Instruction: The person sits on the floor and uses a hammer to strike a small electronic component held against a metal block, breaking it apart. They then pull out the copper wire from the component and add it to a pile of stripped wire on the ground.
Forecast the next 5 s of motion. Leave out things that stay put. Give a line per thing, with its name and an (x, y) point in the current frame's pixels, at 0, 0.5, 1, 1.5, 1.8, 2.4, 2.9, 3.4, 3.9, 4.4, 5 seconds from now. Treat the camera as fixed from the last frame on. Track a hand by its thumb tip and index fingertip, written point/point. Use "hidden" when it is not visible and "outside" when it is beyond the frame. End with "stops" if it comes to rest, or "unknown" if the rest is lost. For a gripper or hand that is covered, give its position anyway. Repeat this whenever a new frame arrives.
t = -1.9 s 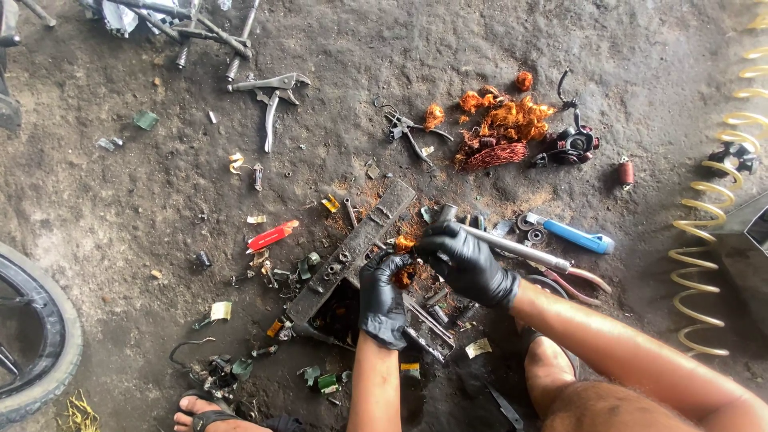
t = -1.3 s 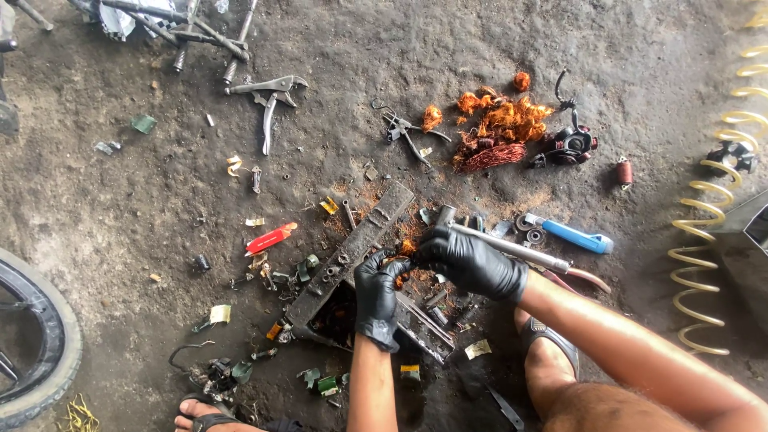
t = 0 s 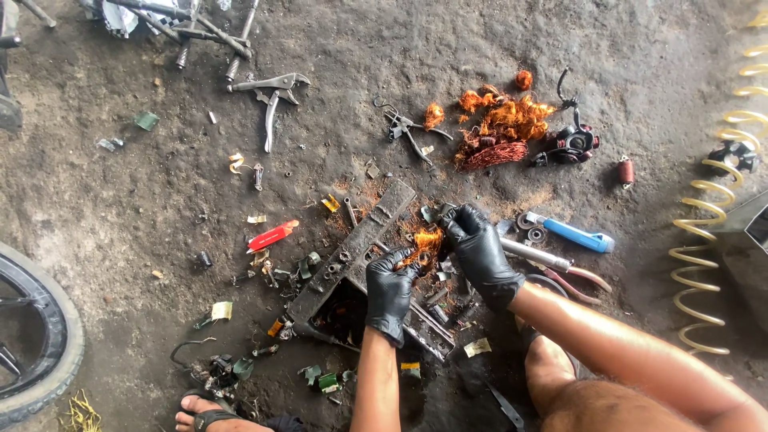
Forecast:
small component wound with copper coil: (432, 240) (443, 231) (419, 238) (422, 262) (423, 269) (424, 248) (427, 241) (427, 241) (438, 225) (440, 286) (440, 286)
wad of bright copper wire: (408, 259) (396, 252) (397, 247) (403, 258) (401, 266) (395, 261) (395, 258) (403, 252) (383, 268) (381, 268) hidden
left hand: (416, 264)/(419, 246) (390, 259)/(395, 244) (414, 251)/(412, 234) (428, 268)/(428, 252) (426, 276)/(427, 258) (414, 266)/(407, 251) (379, 243)/(384, 225) (421, 249)/(425, 241) (373, 240)/(382, 246) (371, 239)/(375, 230) (393, 238)/(403, 225)
right hand: (443, 223)/(447, 230) (451, 215)/(450, 218) (430, 228)/(429, 225) (436, 253)/(433, 261) (429, 257)/(420, 253) (423, 241)/(418, 232) (433, 220)/(432, 226) (445, 241)/(441, 229) (451, 214)/(453, 207) (436, 261)/(439, 242) (419, 226)/(395, 231)

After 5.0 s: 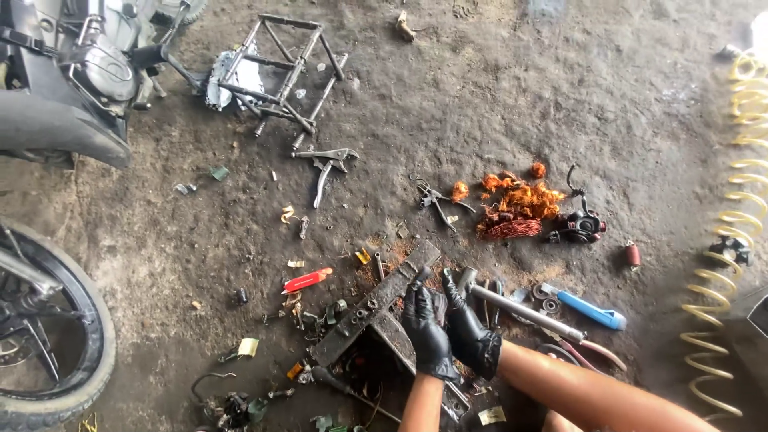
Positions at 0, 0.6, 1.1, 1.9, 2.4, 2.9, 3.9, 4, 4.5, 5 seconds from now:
small component wound with copper coil: (460, 346) (460, 346) (460, 346) (460, 346) (460, 346) (460, 346) (454, 315) (449, 315) (421, 303) (411, 300)
wad of bright copper wire: hidden hidden (414, 297) hidden hidden hidden (531, 223) stops
left hand: (420, 291)/(429, 281) (450, 294)/(422, 270) (386, 295)/(393, 267) (408, 278)/(415, 265) (407, 285)/(417, 277) (421, 293)/(427, 289) (446, 322)/(447, 312) (436, 322)/(440, 314) (390, 302)/(407, 293) (407, 313)/(402, 297)
right hand: (442, 286)/(420, 290) (454, 292)/(440, 294) (461, 275)/(459, 298) (436, 320)/(425, 299) (442, 297)/(429, 295) (531, 237)/(525, 263) (472, 307)/(461, 285) (465, 316)/(450, 294) (441, 308)/(430, 290) (434, 310)/(426, 283)

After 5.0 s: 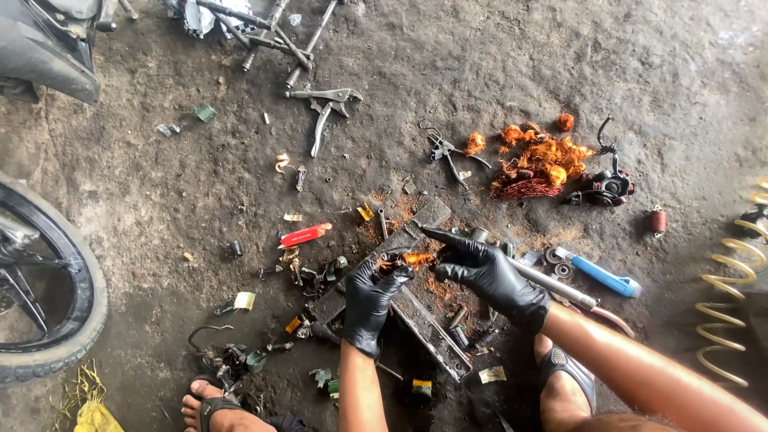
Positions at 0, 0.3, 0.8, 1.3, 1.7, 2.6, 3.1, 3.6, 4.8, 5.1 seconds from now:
steel hammer with metal handle: (524, 271) (524, 271) (524, 271) (524, 271) (524, 271) (524, 271) (524, 271) (524, 271) (505, 264) (501, 263)
small component wound with copper coil: (414, 258) (413, 266) (400, 258) (383, 254) (378, 250) stops
left hand: (409, 271)/(404, 253) (398, 267)/(399, 256) (406, 269)/(392, 240) (386, 260)/(377, 246) (362, 261)/(346, 234) (451, 283)/(450, 261) (456, 285)/(448, 251) (394, 260)/(393, 247) (383, 244)/(379, 236) (383, 244)/(380, 238)
right hand: (440, 270)/(431, 240) (434, 274)/(425, 252) (426, 246)/(418, 244) (435, 230)/(424, 224) (467, 297)/(459, 292) (457, 279)/(450, 272) (458, 269)/(452, 264) (457, 294)/(457, 264) (510, 279)/(517, 267) (507, 277)/(517, 266)

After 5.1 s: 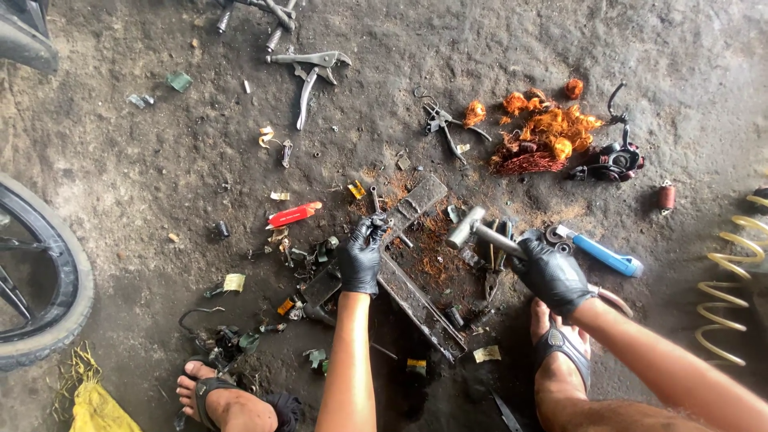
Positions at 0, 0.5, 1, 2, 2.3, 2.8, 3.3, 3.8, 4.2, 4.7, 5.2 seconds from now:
steel hammer with metal handle: (510, 247) (447, 250) (441, 247) (425, 243) (425, 240) (418, 238) (467, 240) (501, 255) (533, 262) stops
small component wound with copper coil: (378, 228) hidden hidden hidden hidden hidden (375, 231) (379, 224) (407, 237) (437, 241) (439, 244)
left hand: (383, 225)/(379, 217) (379, 227)/(375, 216) (379, 228)/(378, 219) (378, 229)/(376, 219) (379, 228)/(376, 228) (374, 227)/(370, 222) (351, 224)/(357, 220) (379, 228)/(375, 214) (396, 236)/(394, 230) (417, 249)/(414, 239) (417, 250)/(419, 238)
right hand: (515, 261)/(526, 249) (445, 266)/(449, 256) (438, 263)/(452, 259) (423, 257)/(438, 252) (419, 255)/(431, 250) (416, 256)/(428, 250) (467, 259)/(472, 251) (503, 269)/(513, 258) (430, 263)/(428, 244) (443, 257)/(443, 244) (446, 265)/(445, 243)

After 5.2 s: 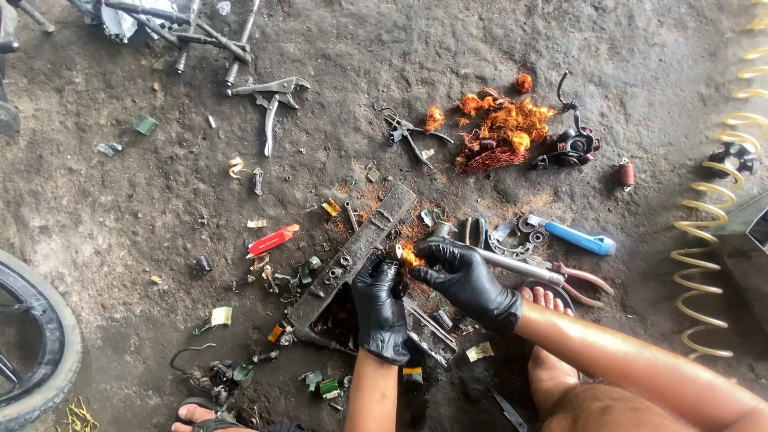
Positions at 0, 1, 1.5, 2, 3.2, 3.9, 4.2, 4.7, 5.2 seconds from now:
small component wound with copper coil: (408, 254) (416, 283) (413, 267) (412, 271) (415, 255) (407, 253) (400, 256) stops
left hand: (391, 263)/(391, 252) (400, 282)/(401, 271) (400, 271)/(398, 259) (403, 277)/(403, 267) (412, 266)/(407, 252) (396, 269)/(390, 257) stops
right hand: (416, 274)/(413, 253) (442, 283)/(416, 262) (427, 268)/(419, 247) (430, 270)/(415, 255) (436, 256)/(429, 258) (416, 265)/(421, 270) (407, 270)/(416, 280) (416, 259)/(421, 265) (422, 254)/(418, 260)

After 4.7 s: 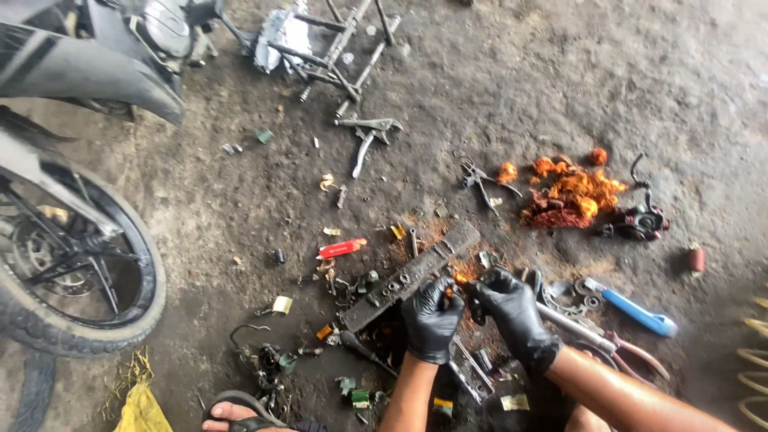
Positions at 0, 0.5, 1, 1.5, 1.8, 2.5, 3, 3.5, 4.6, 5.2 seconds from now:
small component wound with copper coil: (462, 277) (459, 278) (454, 280) (458, 275) (466, 274) (484, 263) (485, 283) (474, 305) stops
left hand: (449, 288)/(445, 277) (451, 287)/(446, 278) (444, 286)/(442, 277) (448, 283)/(446, 274) (453, 282)/(448, 273) (437, 273)/(439, 268) (445, 281)/(449, 273) (460, 281)/(463, 278) (467, 281)/(470, 264) (473, 286)/(473, 272)
right hand: (470, 286)/(473, 293) (475, 284)/(471, 289) (468, 283)/(470, 289) (473, 281)/(475, 283) (476, 283)/(476, 285) (502, 270)/(495, 272) (496, 288)/(495, 283) (485, 286)/(471, 273) (481, 286)/(478, 277) (486, 279)/(480, 286)

